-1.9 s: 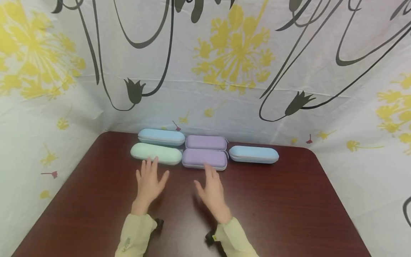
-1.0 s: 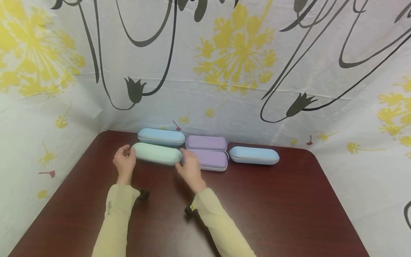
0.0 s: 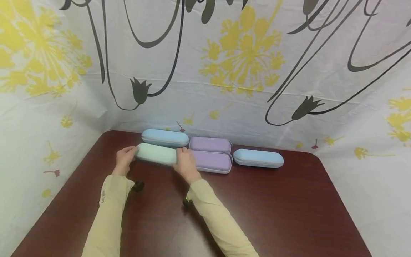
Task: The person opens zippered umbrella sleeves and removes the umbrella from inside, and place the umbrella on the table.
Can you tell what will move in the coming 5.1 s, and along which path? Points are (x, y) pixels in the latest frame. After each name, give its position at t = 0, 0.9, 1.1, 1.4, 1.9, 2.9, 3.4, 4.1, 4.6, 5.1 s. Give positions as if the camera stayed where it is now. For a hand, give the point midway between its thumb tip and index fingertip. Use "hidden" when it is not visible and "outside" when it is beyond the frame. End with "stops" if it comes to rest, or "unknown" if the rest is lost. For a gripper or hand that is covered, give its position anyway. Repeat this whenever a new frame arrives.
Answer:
mint green zippered umbrella case: (161, 155) (159, 158) (157, 161) (156, 166) (159, 178) (189, 198) (198, 198) (201, 199) stops
left hand: (139, 147) (139, 151) (136, 154) (135, 159) (137, 172) (169, 192) (177, 190) (191, 193) stops
right hand: (180, 159) (179, 163) (177, 166) (177, 171) (181, 183) (214, 202) (228, 198) (227, 191) stops

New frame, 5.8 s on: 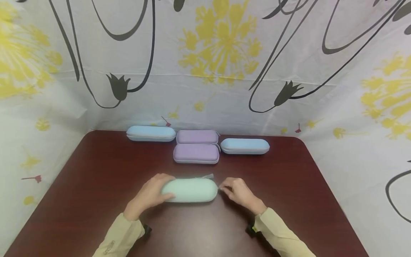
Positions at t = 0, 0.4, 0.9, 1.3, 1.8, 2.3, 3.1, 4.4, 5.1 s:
mint green zippered umbrella case: (189, 190) (189, 190) (188, 190) (189, 188) (190, 192) (191, 195) (191, 200) (190, 200) (188, 198)
left hand: (179, 188) (174, 190) (174, 189) (176, 191) (181, 201) (186, 199) (190, 206) (191, 193) (188, 182)
right hand: (224, 188) (224, 185) (222, 196) (219, 192) (210, 193) (213, 192) (210, 199) (206, 225) (213, 225)

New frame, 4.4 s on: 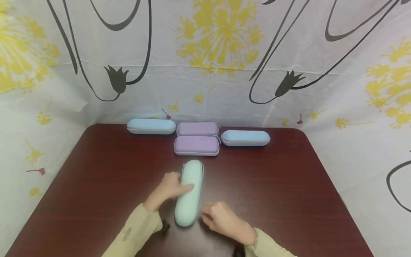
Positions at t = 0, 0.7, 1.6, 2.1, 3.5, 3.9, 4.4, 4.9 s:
mint green zippered umbrella case: (189, 192) (188, 190) (187, 190) (188, 193) (191, 189) (192, 187) (192, 183) (192, 181)
left hand: (191, 185) (188, 175) (183, 167) (185, 171) (180, 178) stops
right hand: (206, 216) (213, 216) (209, 224) (217, 218) (220, 215) (222, 212) (222, 205) (214, 200)

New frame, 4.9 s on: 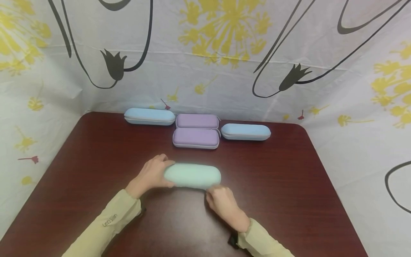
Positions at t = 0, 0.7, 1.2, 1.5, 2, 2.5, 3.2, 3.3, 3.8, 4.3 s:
mint green zippered umbrella case: (192, 176) (190, 175) (190, 176) (190, 176) (189, 176) (190, 177) (192, 184) stops
left hand: (179, 174) (174, 175) (174, 175) (173, 175) (173, 176) (176, 169) (187, 164) (190, 163) (197, 161) (188, 173)
right hand: (214, 195) (203, 193) (194, 193) (190, 194) (197, 175) (208, 177) (203, 197) (202, 199) (198, 200) (207, 183)

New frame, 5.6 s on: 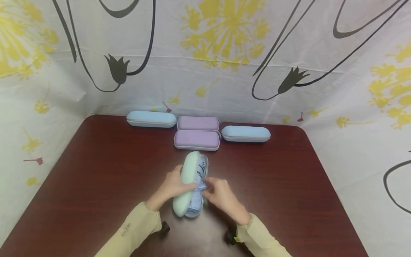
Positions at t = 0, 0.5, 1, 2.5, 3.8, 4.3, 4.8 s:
mint green zippered umbrella case: (191, 185) (188, 185) (188, 185) (188, 185) (121, 181) hidden hidden
folded blue patterned umbrella: (198, 187) (198, 187) (197, 187) (201, 183) (266, 181) (298, 195) (307, 200)
left hand: (193, 175) (184, 177) (183, 178) (186, 179) (117, 175) unknown
right hand: (206, 185) (209, 186) (198, 177) (205, 169) (274, 169) (306, 182) (314, 187)

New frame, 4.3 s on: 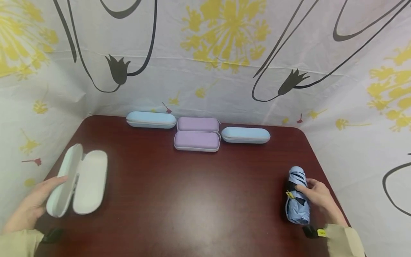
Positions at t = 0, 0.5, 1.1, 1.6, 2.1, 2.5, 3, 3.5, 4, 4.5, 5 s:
mint green zippered umbrella case: hidden hidden (72, 182) (72, 182) (69, 182) (55, 185) stops
folded blue patterned umbrella: (297, 196) (307, 201) stops
right hand: (306, 183) (314, 188) (311, 188) (311, 189) (297, 179) (242, 172) (193, 170) (178, 171) (180, 173) stops

